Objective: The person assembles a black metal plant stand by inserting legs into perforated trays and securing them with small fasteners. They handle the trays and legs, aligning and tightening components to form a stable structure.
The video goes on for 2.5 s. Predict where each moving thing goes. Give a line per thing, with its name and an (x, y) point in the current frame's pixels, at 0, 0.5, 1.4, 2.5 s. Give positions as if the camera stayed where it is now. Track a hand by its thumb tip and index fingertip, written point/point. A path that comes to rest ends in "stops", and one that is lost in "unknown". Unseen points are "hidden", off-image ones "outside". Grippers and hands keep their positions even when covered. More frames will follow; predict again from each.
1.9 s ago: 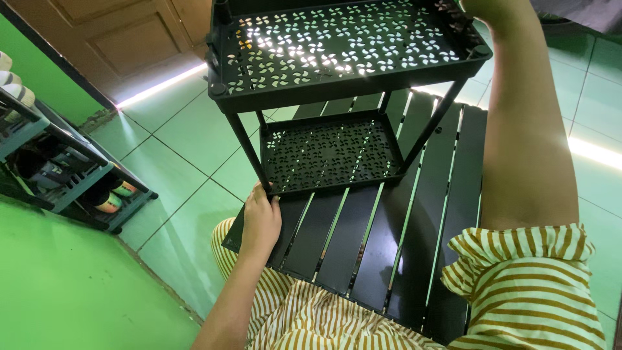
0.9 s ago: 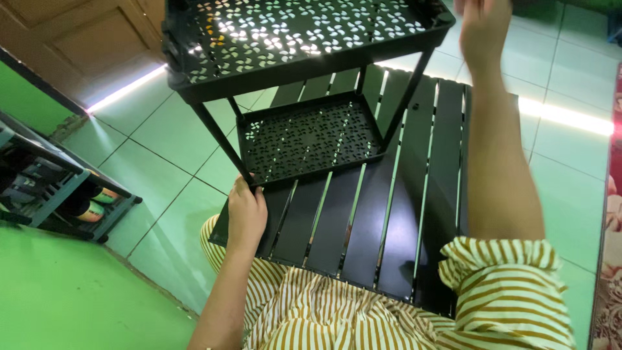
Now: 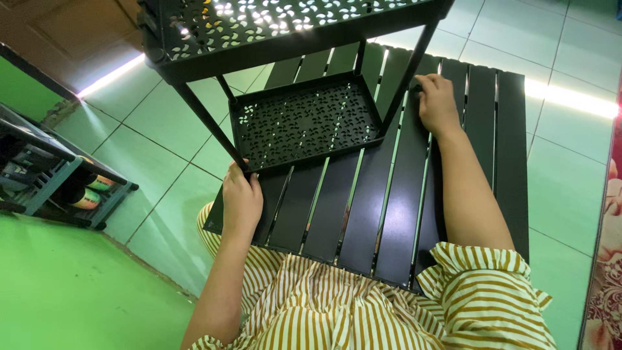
small black fastener cap: (416, 88) (414, 91) hidden (279, 175)
left hand: (253, 173)/(244, 159) (252, 173)/(243, 160) (257, 172)/(226, 153) (281, 187)/(274, 176)
right hand: (423, 93)/(418, 77) (420, 94)/(412, 89) (546, 9)/outside (286, 179)/(285, 167)

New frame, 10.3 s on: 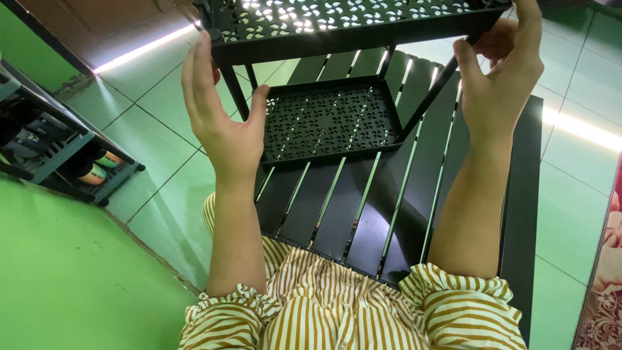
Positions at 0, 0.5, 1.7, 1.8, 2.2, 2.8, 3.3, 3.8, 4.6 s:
left hand: (266, 83)/(207, 48) (247, 85)/(206, 49) (244, 64)/(213, 31) (243, 61)/(213, 31) (242, 59)/(213, 28) (233, 65)/(209, 36) (235, 72)/(210, 32) (256, 53)/(216, 32) (245, 58)/(213, 32)
right hand: (461, 46)/(504, 3) (463, 47)/(503, 5) (463, 37)/(486, 9) (464, 34)/(484, 8) (464, 40)/(485, 11) (473, 50)/(490, 34) (467, 54)/(498, 14) (460, 43)/(494, 10) (460, 39)/(487, 8)

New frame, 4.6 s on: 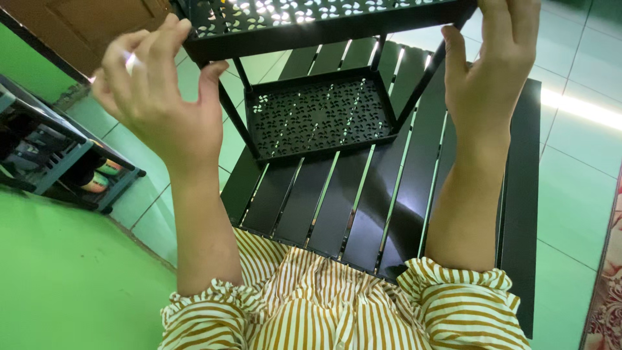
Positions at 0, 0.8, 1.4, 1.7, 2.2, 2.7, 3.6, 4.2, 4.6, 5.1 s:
black two-tier plant stand: (324, 58) (325, 60) (323, 60) (322, 61) (321, 60) (334, 42) (333, 51) (320, 53) stops
left hand: (224, 60)/(186, 34) (223, 54)/(186, 31) (217, 59)/(181, 28) (209, 61)/(182, 35) (246, 132)/(206, 111) (276, 117)/(250, 94) (327, 146)/(312, 140) (287, 144)/(282, 134) (251, 77)/(203, 43) (267, 54)/(243, 23)
right hand: (444, 27)/outside (449, 27)/outside (455, 23)/outside (456, 20)/outside (448, 70)/(478, 36) (419, 77)/(422, 79) (401, 96)/(407, 99) (381, 75)/(397, 46) (402, 39)/(441, 4) (382, 31)/(410, 1)

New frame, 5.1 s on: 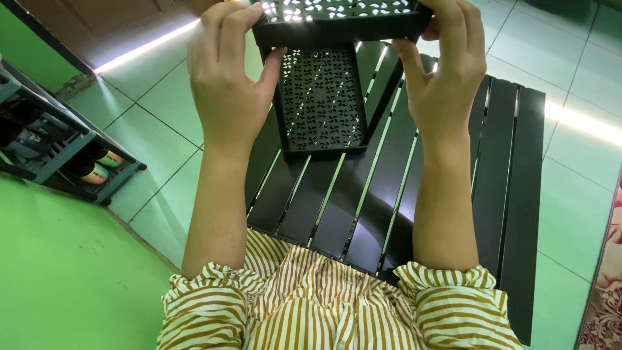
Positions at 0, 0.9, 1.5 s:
left hand: (277, 52)/(255, 20) (284, 56)/(262, 19) (290, 54)/(261, 19)

